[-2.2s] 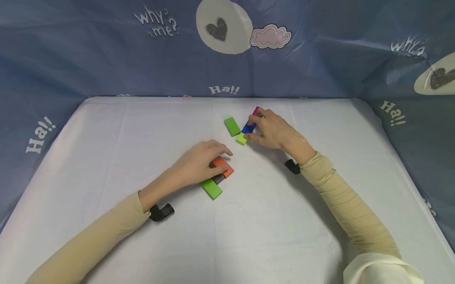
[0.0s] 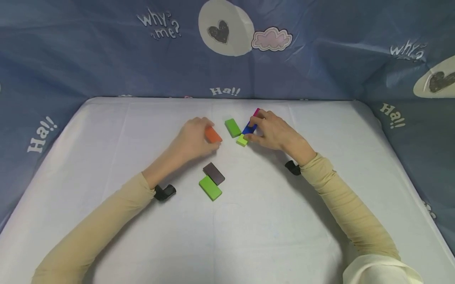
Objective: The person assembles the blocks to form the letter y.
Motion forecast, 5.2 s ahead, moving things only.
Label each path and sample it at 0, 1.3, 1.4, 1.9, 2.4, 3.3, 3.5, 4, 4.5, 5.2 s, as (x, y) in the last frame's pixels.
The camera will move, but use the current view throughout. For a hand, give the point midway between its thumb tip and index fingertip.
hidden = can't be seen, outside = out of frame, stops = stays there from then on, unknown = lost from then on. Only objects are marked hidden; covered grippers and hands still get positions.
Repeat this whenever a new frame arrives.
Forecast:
orange block: (213, 135) (220, 108) (221, 109) (225, 112) stops
dark brown block: (214, 174) (214, 174) (214, 174) (214, 174) (214, 174) (214, 174) (214, 174) (214, 174) (213, 172) (222, 168)
left hand: (211, 134) (218, 108) (220, 108) (222, 109) (222, 111) (219, 112) (218, 116) (217, 140) (216, 168) (222, 171)

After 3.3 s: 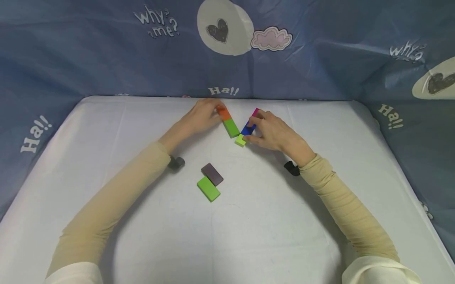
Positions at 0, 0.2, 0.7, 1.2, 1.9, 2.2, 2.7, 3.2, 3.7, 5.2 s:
dark brown block: (212, 174) (212, 174) (212, 174) (212, 173) (221, 169) (224, 160) (233, 152) stops
left hand: (218, 111) (216, 115) (216, 141) (215, 168) (221, 171) (220, 165) (228, 160) (229, 158) (230, 160) (212, 187)

